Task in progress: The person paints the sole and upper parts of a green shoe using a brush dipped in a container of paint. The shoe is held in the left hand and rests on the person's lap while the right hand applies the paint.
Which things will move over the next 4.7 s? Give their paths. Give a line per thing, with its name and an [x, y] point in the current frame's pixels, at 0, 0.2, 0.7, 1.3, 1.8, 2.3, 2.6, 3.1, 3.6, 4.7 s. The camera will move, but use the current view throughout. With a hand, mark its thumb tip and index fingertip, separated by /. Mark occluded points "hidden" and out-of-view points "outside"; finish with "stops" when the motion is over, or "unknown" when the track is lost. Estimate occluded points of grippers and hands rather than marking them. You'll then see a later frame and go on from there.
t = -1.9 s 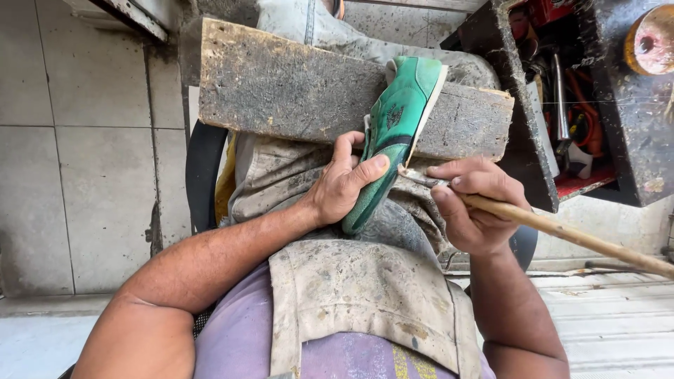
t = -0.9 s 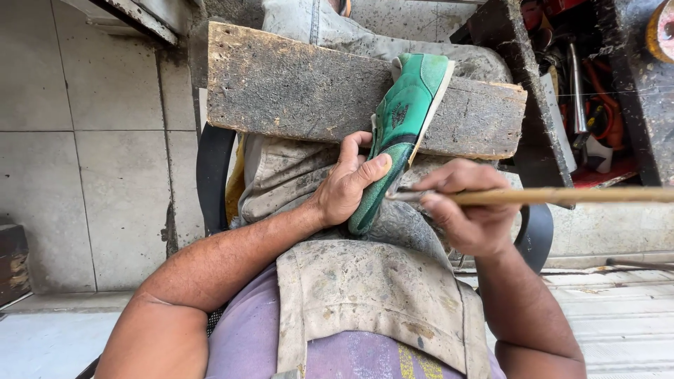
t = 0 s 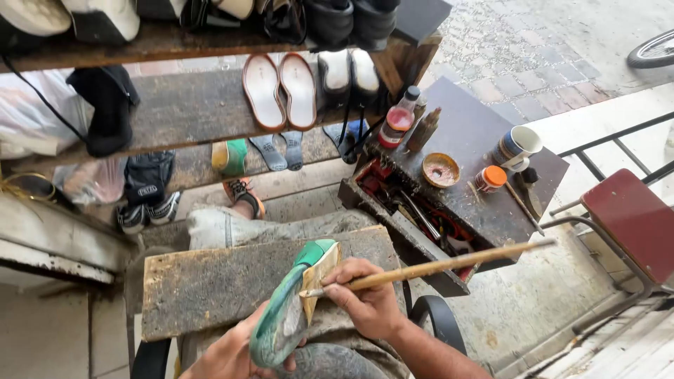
green shoe: [295, 302] [295, 292] [307, 267] [277, 261] [280, 266] [281, 268] [287, 269] [315, 275] [323, 275] [331, 270]
long wooden-handled paintbrush: [427, 268] [415, 245] [492, 272] [552, 178] [507, 139] [534, 155] [483, 153] [423, 284] [429, 280] [424, 315]
left hand: [260, 330]/[293, 300] [293, 359]/[279, 318] [305, 299]/[292, 241] [285, 300]/[259, 231] [290, 302]/[262, 235] [292, 303]/[261, 237] [299, 304]/[265, 244] [318, 297]/[306, 249] [321, 301]/[320, 245] [334, 290]/[330, 241]
right hand: [329, 288]/[340, 283] [334, 270]/[342, 263] [379, 266]/[384, 261] [468, 177]/[465, 169] [450, 163]/[451, 162] [467, 156]/[468, 160] [491, 166]/[475, 165] [382, 298]/[395, 277] [377, 289]/[397, 277] [369, 313]/[381, 310]

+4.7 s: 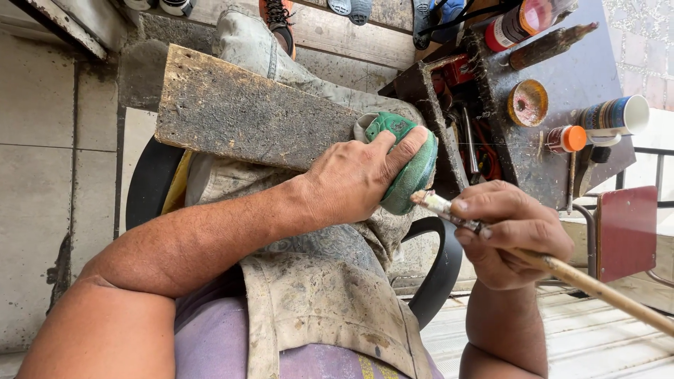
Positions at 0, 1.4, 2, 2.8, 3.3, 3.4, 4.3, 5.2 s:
green shoe: [404, 161] [405, 163] [408, 161] [414, 150] [416, 151] [417, 150] [395, 160] [357, 135]
long wooden-handled paintbrush: [548, 263] [555, 210] [550, 245] [552, 261] [542, 275] [548, 268] [538, 206] [650, 138]
left hand: [395, 183]/[423, 130] [392, 183]/[424, 134] [390, 181]/[428, 130] [392, 173]/[431, 112] [403, 180]/[429, 111] [401, 179]/[430, 113] [381, 186]/[403, 131] [360, 169]/[372, 119]
right hand: [464, 230]/[487, 235] [485, 193]/[520, 190] [475, 224]/[496, 221] [467, 223]/[500, 222] [450, 228]/[478, 231] [453, 228]/[483, 228] [460, 188]/[478, 197] [558, 106]/[568, 104]

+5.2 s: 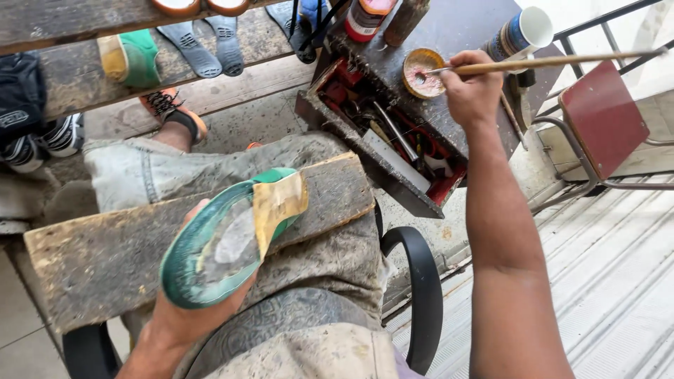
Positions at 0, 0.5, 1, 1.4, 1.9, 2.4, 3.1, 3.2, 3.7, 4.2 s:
green shoe: [234, 234] [230, 230] [224, 226] [224, 228] [231, 225] [232, 226] [243, 220] [243, 209] [251, 242] [240, 294]
long wooden-handled paintbrush: [542, 62] [497, 32] [533, 42] [508, 21] [511, 13] [519, 16] [558, 59] [511, 64] [417, 203] [403, 221]
left hand: [260, 260]/[238, 212] [206, 201]/[242, 205] [217, 258]/[242, 242] [212, 250]/[236, 234] [245, 261]/[255, 229] [248, 266]/[233, 218] [257, 252]/[222, 192] [255, 248]/[218, 185] [259, 275]/[230, 203] [236, 318]/[244, 249]
right hand: [442, 71]/[449, 66] [435, 56]/[444, 58] [442, 51]/[454, 49] [432, 53]/[444, 48] [431, 52]/[441, 47] [431, 52]/[443, 48] [485, 38]/[490, 49] [497, 53]/[494, 62] [331, 219]/[367, 190] [318, 236]/[354, 215]

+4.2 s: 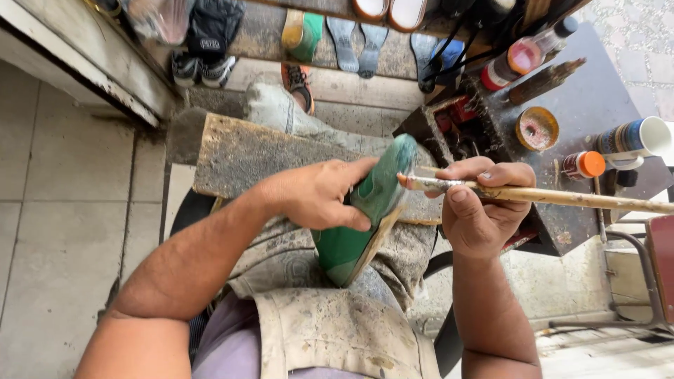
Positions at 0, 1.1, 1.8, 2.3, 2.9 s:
long wooden-handled paintbrush: [537, 195] [525, 201] [515, 228] [554, 168] [553, 171]
left hand: [362, 223]/[383, 182] [367, 226]/[394, 189] [368, 222]/[395, 190] [373, 232]/[403, 189] [373, 232]/[398, 190]
right hand: [460, 185]/[493, 182] [440, 203]/[453, 203] [429, 219]/[435, 222] [474, 170]/[488, 166] [465, 170]/[480, 168]

